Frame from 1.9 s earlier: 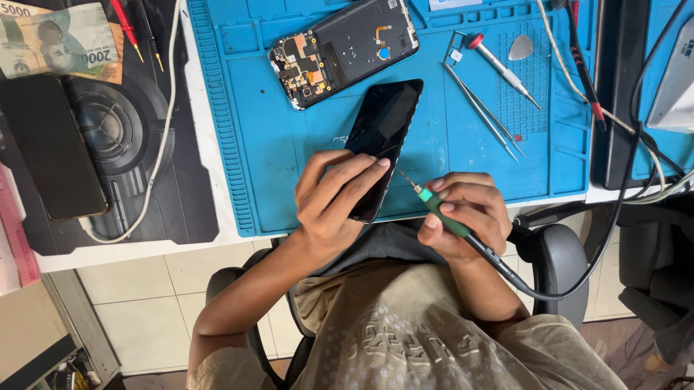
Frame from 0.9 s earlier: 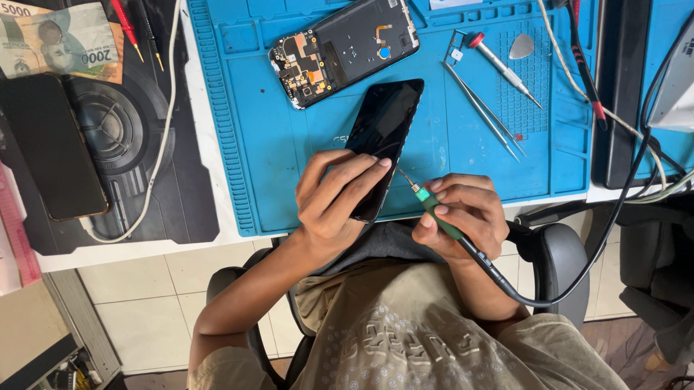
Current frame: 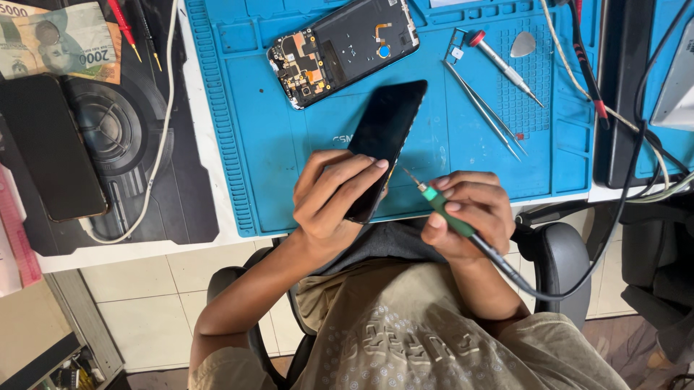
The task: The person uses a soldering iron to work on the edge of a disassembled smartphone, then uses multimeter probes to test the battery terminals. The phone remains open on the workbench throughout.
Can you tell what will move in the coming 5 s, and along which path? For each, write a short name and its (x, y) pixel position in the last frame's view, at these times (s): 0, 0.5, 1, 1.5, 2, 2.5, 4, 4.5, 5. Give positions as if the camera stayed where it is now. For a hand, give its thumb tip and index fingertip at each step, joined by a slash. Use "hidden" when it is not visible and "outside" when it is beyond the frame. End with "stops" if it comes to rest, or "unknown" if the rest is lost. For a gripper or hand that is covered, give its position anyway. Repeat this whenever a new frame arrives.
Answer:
black smartphone screen assembly: (382, 147) (382, 166) (376, 162) (373, 162) (372, 165) (372, 168) stops
green-handled soldering iron: (459, 225) (455, 214) (433, 218) (426, 217) (426, 220) (425, 222) (423, 228) stops
left hand: (383, 177)/(382, 161) (364, 184)/(361, 170) (357, 181)/(351, 168) (355, 183)/(348, 170) (355, 186)/(348, 173) (354, 187)/(347, 174) (352, 193)/(347, 178) stops
right hand: (429, 215)/(454, 202) (435, 217)/(457, 192) (408, 215)/(430, 195) (400, 212)/(423, 194) (400, 215)/(423, 196) (399, 218)/(422, 199) (395, 222)/(420, 201) stops

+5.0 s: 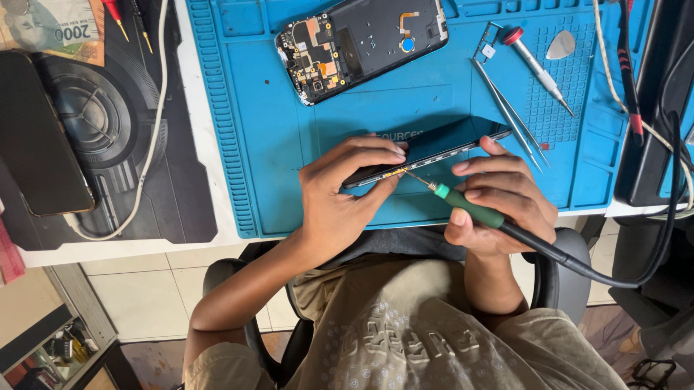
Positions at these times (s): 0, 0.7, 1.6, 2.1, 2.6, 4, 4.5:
right hand: (454, 209)/(476, 187) (459, 209)/(481, 190) (458, 213)/(481, 193) (459, 214)/(481, 194) (456, 211)/(479, 192) (453, 222)/(476, 201) (454, 214)/(477, 195)

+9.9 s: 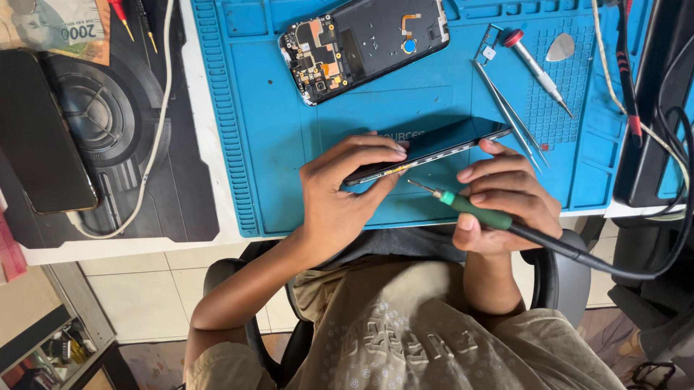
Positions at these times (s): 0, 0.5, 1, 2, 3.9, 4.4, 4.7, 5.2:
green-handled soldering iron: (492, 218) (482, 213) (483, 213) (486, 216) hidden hidden hidden (534, 195)
right hand: (464, 216)/(483, 193) (450, 204)/(470, 184) (452, 203)/(472, 186) (456, 210)/(475, 188) unknown

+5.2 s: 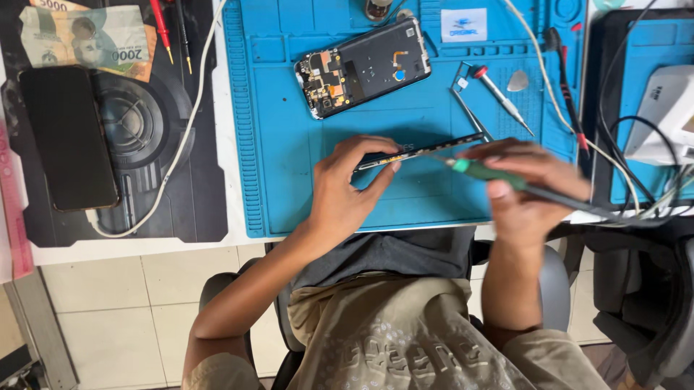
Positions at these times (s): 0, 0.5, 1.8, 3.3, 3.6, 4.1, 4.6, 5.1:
black smartphone screen assembly: (419, 151) (419, 150) (420, 148) (418, 150) (418, 151) (418, 151) (447, 161) (468, 195)
green-handled soldering iron: (510, 181) (471, 195) (470, 194) (467, 194) (468, 195) (468, 196) (587, 149) (627, 195)
left hand: (395, 164)/(390, 149) (394, 166)/(392, 151) (398, 164)/(394, 150) (396, 166)/(392, 152) (396, 166)/(392, 152) (396, 166)/(392, 153) (414, 176)/(410, 163) (443, 215)/(442, 198)
right hand: (497, 178)/(501, 152) (455, 189)/(460, 172) (454, 190)/(461, 174) (453, 190)/(462, 175) (453, 192)/(462, 177) (454, 193)/(462, 178) (572, 177)/(607, 140) (580, 217)/(650, 190)

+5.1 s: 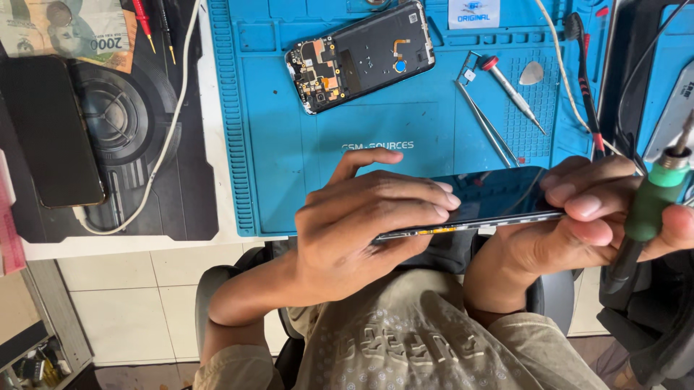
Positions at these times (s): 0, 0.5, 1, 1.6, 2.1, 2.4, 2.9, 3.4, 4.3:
black smartphone screen assembly: (466, 206) (474, 207) (475, 207) (465, 197) (475, 175) (445, 161) (432, 156) stops
green-handled soldering iron: (647, 211) (658, 217) (658, 221) (637, 201) (607, 173) (561, 213) (479, 200) (475, 203) (470, 207)
left hand: (437, 229)/(435, 214) (449, 236)/(446, 222) (448, 237)/(447, 225) (437, 217)/(436, 207) (433, 189)/(433, 179) (418, 170)/(417, 161) (406, 167)/(399, 154) (401, 169)/(393, 156) (399, 171)/(393, 158)
right hand: (591, 234)/(674, 206) (604, 231)/(667, 210) (603, 247)/(693, 214) (584, 221)/(664, 190) (572, 185)/(635, 154) (552, 231)/(572, 183) (463, 198)/(479, 179) (456, 197)/(470, 181) (449, 200)/(464, 185)

